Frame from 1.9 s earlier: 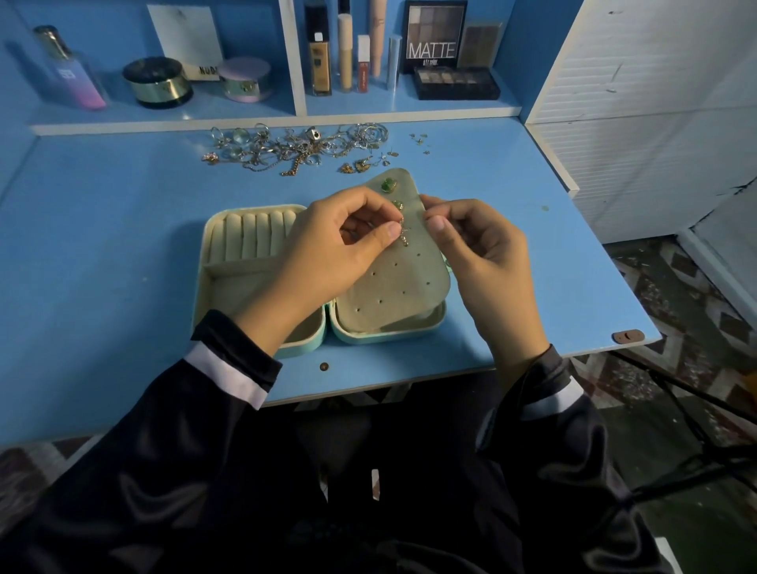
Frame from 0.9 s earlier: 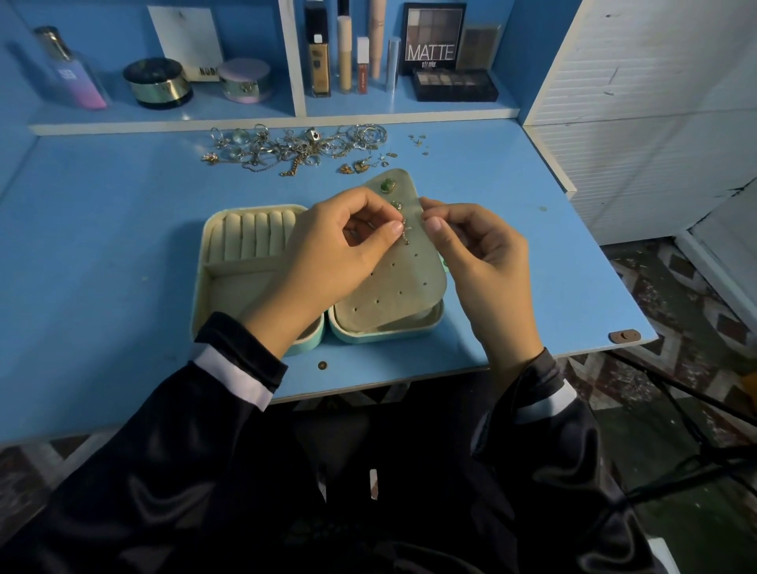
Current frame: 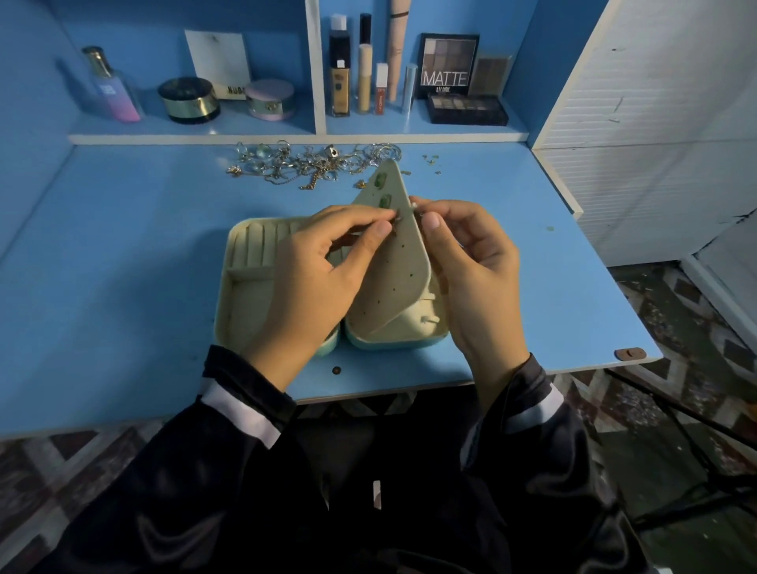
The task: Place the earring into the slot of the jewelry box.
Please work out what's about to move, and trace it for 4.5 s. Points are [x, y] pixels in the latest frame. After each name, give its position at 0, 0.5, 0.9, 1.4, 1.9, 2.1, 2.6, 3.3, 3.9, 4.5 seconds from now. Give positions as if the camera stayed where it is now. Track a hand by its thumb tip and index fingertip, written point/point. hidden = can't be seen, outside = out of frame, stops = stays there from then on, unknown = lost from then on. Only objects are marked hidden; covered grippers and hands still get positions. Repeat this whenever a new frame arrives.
beige perforated earring panel of the jewelry box: [388, 254] [358, 247] [352, 246] [352, 246] [351, 247] [350, 247] [350, 247] [349, 247] [361, 243] [390, 254]
silver flower-shaped earring: [395, 220] [356, 215] [348, 211] [346, 211] [347, 213] [346, 213] [345, 214] [346, 215] [358, 213] [406, 225]
left hand: [380, 224]/[386, 209] [354, 206]/[353, 170] [346, 202]/[347, 170] [344, 204]/[345, 167] [345, 206]/[343, 167] [346, 204]/[344, 167] [345, 205]/[343, 169] [344, 208]/[341, 169] [355, 208]/[348, 163] [402, 221]/[399, 166]
right hand: [428, 223]/[420, 216] [388, 211]/[381, 205] [390, 204]/[384, 199] [372, 217]/[369, 207] [370, 218]/[365, 210] [367, 217]/[362, 211] [367, 219]/[363, 209] [362, 219]/[358, 204] [379, 199]/[372, 180] [433, 216]/[421, 195]

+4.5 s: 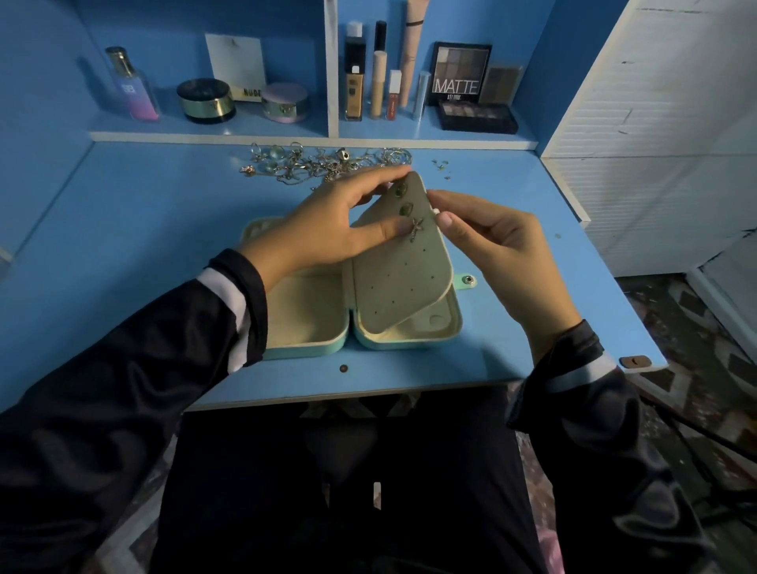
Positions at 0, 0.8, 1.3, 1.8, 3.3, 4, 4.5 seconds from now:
beige perforated earring panel of the jewelry box: [399, 254] [407, 285] stops
silver flower-shaped earring: [415, 227] [432, 248] stops
gold butterfly-shaped earring: hidden [392, 183] hidden hidden [386, 161] [388, 154] [383, 175]
left hand: [412, 223]/[409, 169] [427, 258]/[426, 217] [395, 201]/[402, 196] [385, 176]/[390, 172] [380, 161]/[387, 155] [382, 155]/[392, 145] [383, 175]/[388, 161]
right hand: [443, 218]/[430, 198] [445, 269]/[439, 251] [457, 215]/[453, 212] [458, 181]/[454, 179] [448, 167]/[441, 166] [457, 157]/[451, 157] [453, 182]/[448, 182]

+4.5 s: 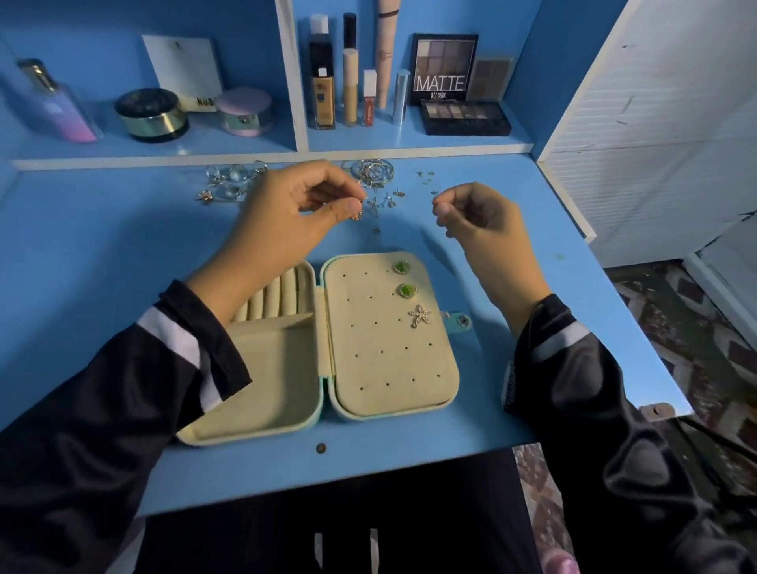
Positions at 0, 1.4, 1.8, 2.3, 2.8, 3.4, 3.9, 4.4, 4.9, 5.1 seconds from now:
beige perforated earring panel of the jewelry box: [388, 333] [389, 340] [397, 343] [399, 329] [399, 327] [393, 320] [390, 322] [381, 320] [363, 321] [355, 316]
gold butterfly-shaped earring: [356, 214] [401, 359] [411, 358] [411, 353] [411, 346] [414, 344] [408, 347] [393, 351] [364, 357] [350, 351]
left hand: [358, 206]/[363, 193] [401, 331]/[411, 324] [411, 332]/[414, 324] [411, 324]/[419, 319] [409, 319]/[415, 305] [406, 318]/[410, 312] [396, 329]/[403, 310] [389, 342]/[389, 303] [394, 378]/[367, 299] [380, 368]/[350, 294]
right hand: [442, 206]/[436, 208] [464, 321]/[456, 331] [473, 307]/[464, 314] [468, 298]/[461, 302] [464, 296]/[460, 301] [464, 297]/[460, 306] [463, 304]/[456, 301] [451, 299]/[441, 295] [424, 294]/[415, 293] [413, 292]/[402, 288]

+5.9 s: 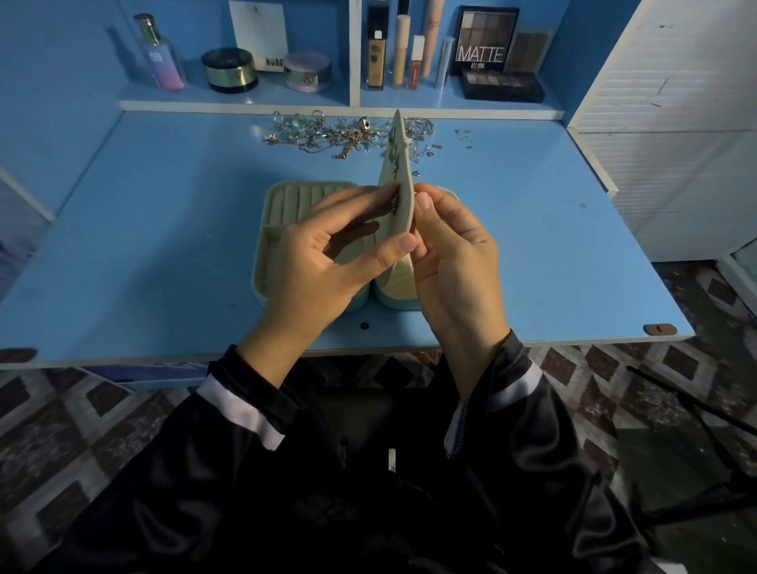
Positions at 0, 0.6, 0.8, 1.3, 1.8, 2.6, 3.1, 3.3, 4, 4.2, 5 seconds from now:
beige perforated earring panel of the jewelry box: [397, 195] [395, 195] [394, 196] [395, 196] [396, 194] [396, 195] [393, 195] [392, 194] [391, 192] [393, 192] [425, 217]
gold butterfly-shaped earring: [394, 202] [393, 202] [392, 203] [394, 205] [395, 202] [394, 202] [392, 200] [391, 199] hidden hidden [452, 230]
left hand: [405, 234]/[389, 180] [403, 235]/[387, 179] [405, 235]/[388, 179] [403, 236]/[387, 185] [403, 236]/[387, 183] [404, 237]/[388, 182] [400, 235]/[385, 181] [399, 238]/[382, 185] [405, 234]/[390, 184] [408, 237]/[394, 186] [427, 185]/[434, 144]
right hand: [418, 207]/[406, 196] [413, 204]/[404, 192] [412, 202]/[400, 190] [418, 199]/[407, 192] [421, 194]/[412, 190] [413, 196]/[409, 195] [408, 196]/[406, 189] [404, 195]/[404, 187] [415, 181]/[416, 136] [420, 169]/[414, 136] [474, 191]/[462, 172]

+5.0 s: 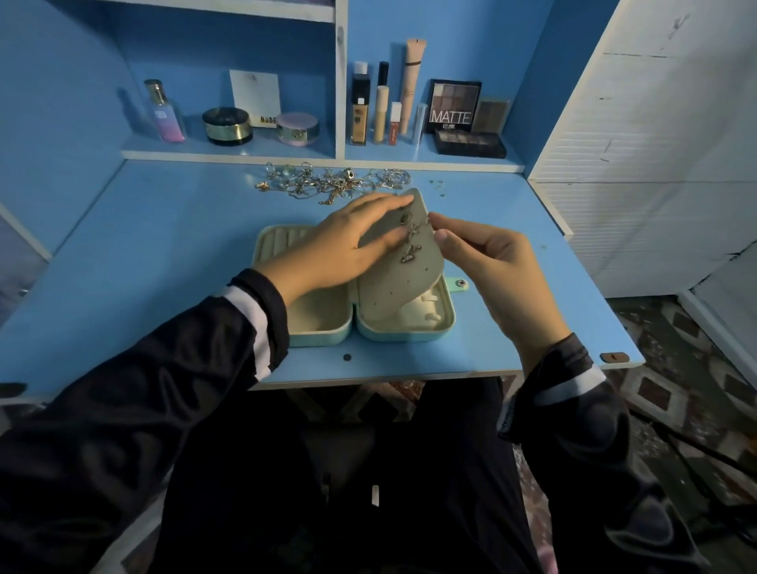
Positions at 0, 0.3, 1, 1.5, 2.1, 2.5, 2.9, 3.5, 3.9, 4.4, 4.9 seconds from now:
beige perforated earring panel of the jewelry box: [400, 258] [407, 271] [404, 283] stops
small silver stud earring: hidden hidden [394, 198] [394, 198] [395, 200] [396, 200] [396, 194] [396, 193] [394, 191] [402, 242] [398, 267]
left hand: [402, 230]/[408, 195] [413, 247]/[416, 212] [401, 245]/[409, 232] [394, 195]/[397, 185] [388, 197]/[395, 191] [392, 199]/[395, 196] [389, 192]/[391, 192] [388, 192]/[390, 192] [384, 189]/[387, 186] [395, 238]/[397, 238] [391, 260]/[393, 260]
right hand: [441, 236]/[431, 219] [455, 261]/[446, 243] [444, 273]/[440, 267] [453, 203]/[451, 199] [452, 194]/[446, 192] [451, 195]/[446, 195] [453, 195]/[448, 195] [458, 187]/[453, 188] [452, 202]/[448, 206] [464, 262]/[458, 269] [459, 286]/[455, 291]

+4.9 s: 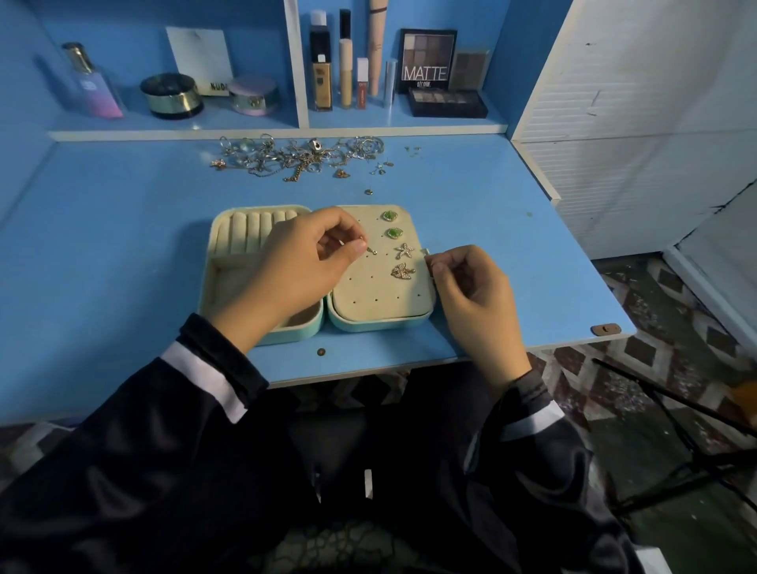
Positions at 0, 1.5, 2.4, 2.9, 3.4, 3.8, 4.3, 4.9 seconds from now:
beige perforated earring panel of the jewelry box: [378, 265] [362, 216] [358, 210] [358, 205] [344, 198] [323, 191] [312, 188] [313, 187]
small silver stud earring: [370, 250] [383, 240] [384, 241] [385, 236] [364, 228] [329, 224] hidden hidden
left hand: [364, 241]/[366, 241] [379, 232]/[382, 228] [383, 231]/[389, 232] [379, 230]/[382, 224] [364, 237]/[362, 217] [342, 235]/[327, 208] [324, 239]/[311, 211] [320, 244]/[304, 214]
right hand: [440, 265]/[436, 271] [423, 214]/[416, 220] [414, 211]/[405, 213] [411, 210]/[402, 212] [397, 204]/[389, 205] [367, 210]/[358, 208] [341, 221]/[332, 214] [343, 223]/[328, 217]

